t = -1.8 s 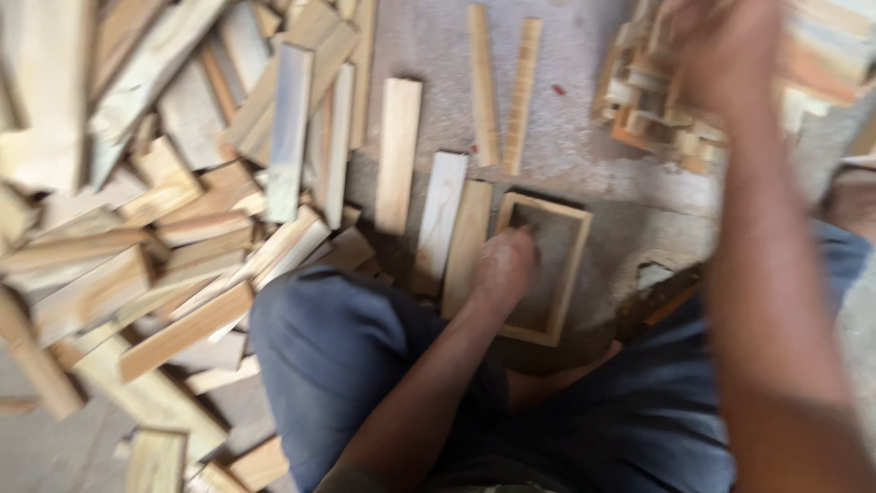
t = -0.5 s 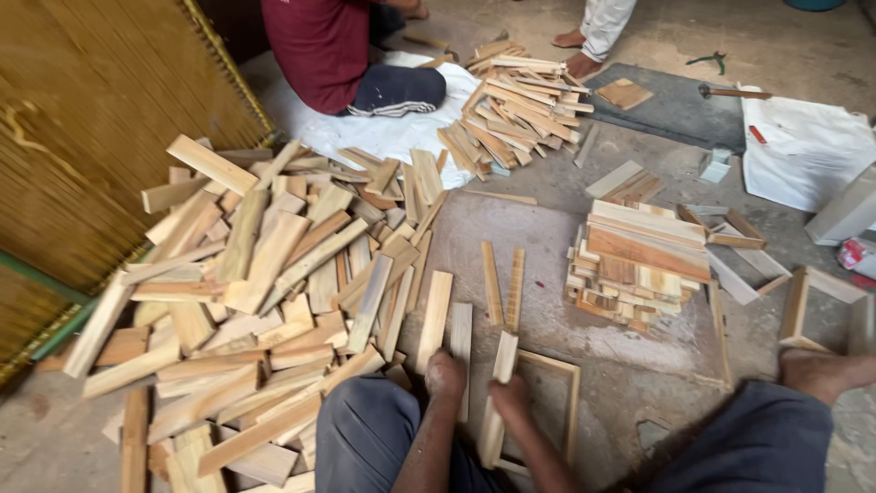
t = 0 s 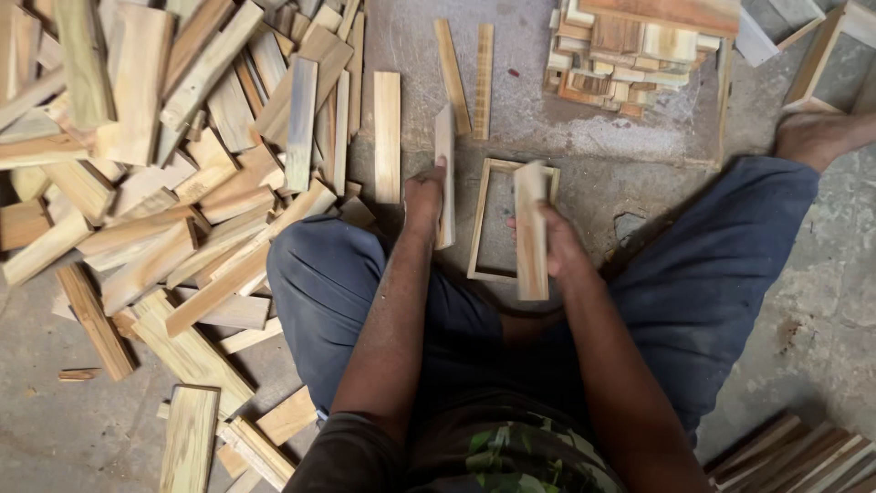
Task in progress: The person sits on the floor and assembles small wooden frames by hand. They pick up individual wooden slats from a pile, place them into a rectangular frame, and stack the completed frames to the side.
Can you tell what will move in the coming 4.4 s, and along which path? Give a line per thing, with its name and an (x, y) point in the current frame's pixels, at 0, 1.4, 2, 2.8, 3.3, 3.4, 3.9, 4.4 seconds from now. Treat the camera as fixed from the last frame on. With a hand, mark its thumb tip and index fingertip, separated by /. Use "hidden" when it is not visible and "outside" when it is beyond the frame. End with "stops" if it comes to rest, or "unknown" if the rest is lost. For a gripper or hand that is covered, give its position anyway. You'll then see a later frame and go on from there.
tan wooden slat: (445, 175) (488, 202) (487, 222) (487, 222) (478, 209) (490, 209) stops
whitish-grey wooden slat: (531, 233) (525, 196) (527, 213) (466, 141) (348, 86) stops
pale peach wooden slat: (387, 137) (387, 137) (390, 121) (318, 122) (519, 193) (540, 207) (521, 210) (522, 210)
left hand: (438, 168)/(447, 186) (473, 190)/(464, 189) (387, 127)/(354, 109) (285, 113)/(343, 91) (489, 169)/(494, 167) (488, 181)/(480, 177) (487, 207)/(477, 204) (479, 201)/(473, 203)
right hand: (536, 203)/(522, 199) (537, 190)/(531, 186) (522, 196)/(515, 203) (490, 163)/(494, 138) (522, 198)/(517, 190) (540, 211)/(534, 205) (528, 213)/(530, 210) (527, 214)/(529, 213)

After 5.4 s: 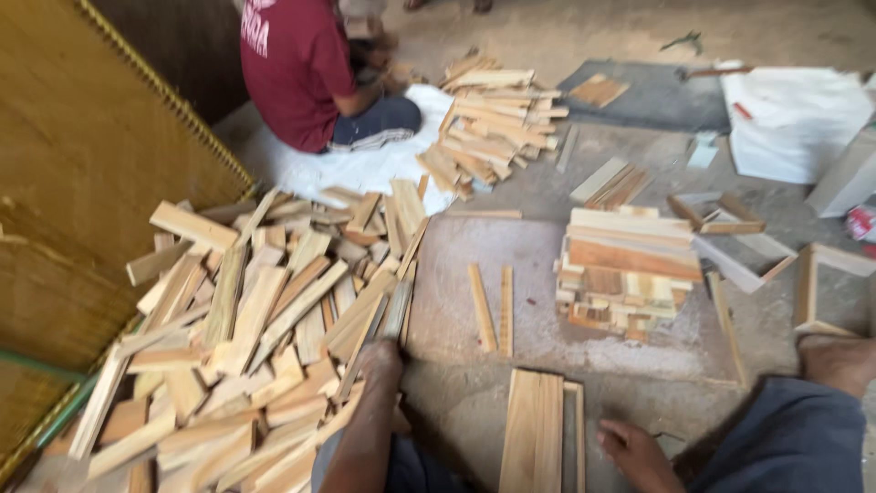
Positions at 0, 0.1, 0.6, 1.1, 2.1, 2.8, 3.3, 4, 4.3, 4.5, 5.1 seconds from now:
tan wooden slat: (520, 435) (520, 435) (520, 435) (511, 376) (512, 374) (491, 377) (491, 377) (507, 370) (502, 370) (503, 369) (495, 369)
whitish-grey wooden slat: (396, 312) (396, 312) (546, 380) (563, 386) (563, 387) (534, 324) (490, 271) stops
pale peach wooden slat: (549, 438) (549, 438) (549, 438) (549, 438) (531, 376) (533, 384) (533, 384) (533, 384) (529, 378) (529, 375) (508, 357)
blue-streaked cream wooden slat: (364, 338) (364, 338) (364, 338) (364, 338) (364, 338) (364, 338) (361, 283) (541, 364) (530, 364) (529, 363) (517, 368)
left hand: (388, 339)/(386, 342) (392, 346)/(385, 339) (506, 345)/(528, 337) (500, 376)/(493, 371) (504, 372)/(495, 368) (456, 331)/(455, 331) (358, 294)/(361, 301) (510, 383)/(504, 380) (496, 375)/(488, 374) (501, 374)/(489, 373) (498, 371)/(495, 374)
right hand: (598, 428)/(600, 418) (600, 422)/(604, 409) (568, 391)/(577, 367) (572, 395)/(573, 395) (559, 394)/(564, 396) (532, 325)/(533, 330) (516, 377)/(514, 372) (568, 388)/(567, 383) (556, 392)/(561, 390) stops

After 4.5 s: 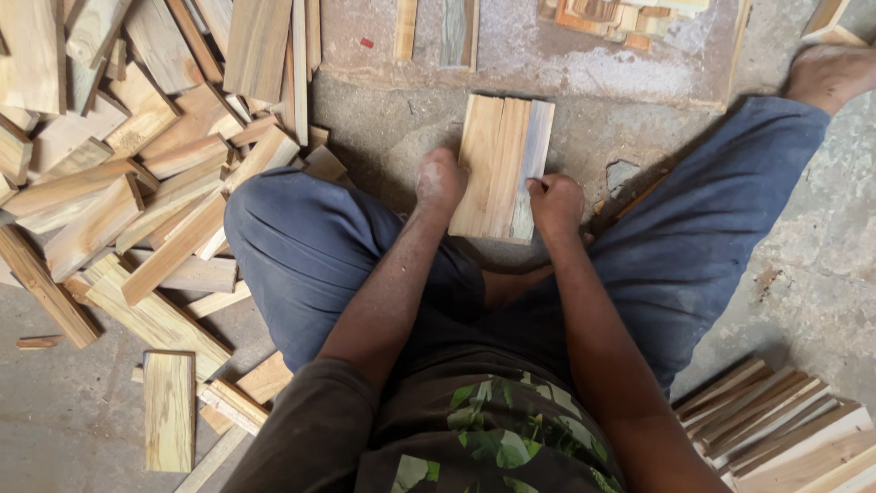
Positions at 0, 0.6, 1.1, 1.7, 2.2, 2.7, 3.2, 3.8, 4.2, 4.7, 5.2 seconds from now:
whitish-grey wooden slat: (454, 25) (454, 25) (454, 25) (434, 16) (416, 8) (427, 39) (421, 68) hidden hidden hidden hidden
pale peach wooden slat: (506, 168) (490, 155) (490, 155) (490, 155) (490, 155) (490, 155) (490, 155) (490, 155) (503, 167) (495, 123) (519, 150)
blue-streaked cream wooden slat: (532, 171) (529, 168) (514, 155) outside outside (439, 29) (429, 57) (350, 22) hidden hidden hidden
narrow cream wooden slat: (300, 68) (300, 68) (290, 53) (287, 59) (242, 12) outside outside outside (324, 20) (241, 21) (313, 16)
reddish-orange wooden slat: hidden hidden hidden hidden hidden hidden (279, 12) (274, 0) (425, 34) (342, 21) (410, 23)
left hand: (465, 165)/(451, 164) (461, 161)/(457, 164) (298, 101)/(300, 95) (285, 67)/(277, 75) (227, 40)/(241, 34) (334, 49)/(303, 37) (245, 51)/(228, 46) (240, 27)/(227, 23) (359, 63)/(343, 48) (303, 69)/(289, 62) (357, 64)/(346, 58)
right hand: (529, 181)/(538, 182) (527, 181)/(539, 181) (521, 168)/(524, 156) (438, 38)/(487, 12) (424, 48)/(428, 49) (425, 72)/(432, 77) (421, 101)/(430, 107) (352, 67)/(375, 36) (494, 167)/(536, 135) (499, 127)/(500, 126) (510, 136)/(514, 144)

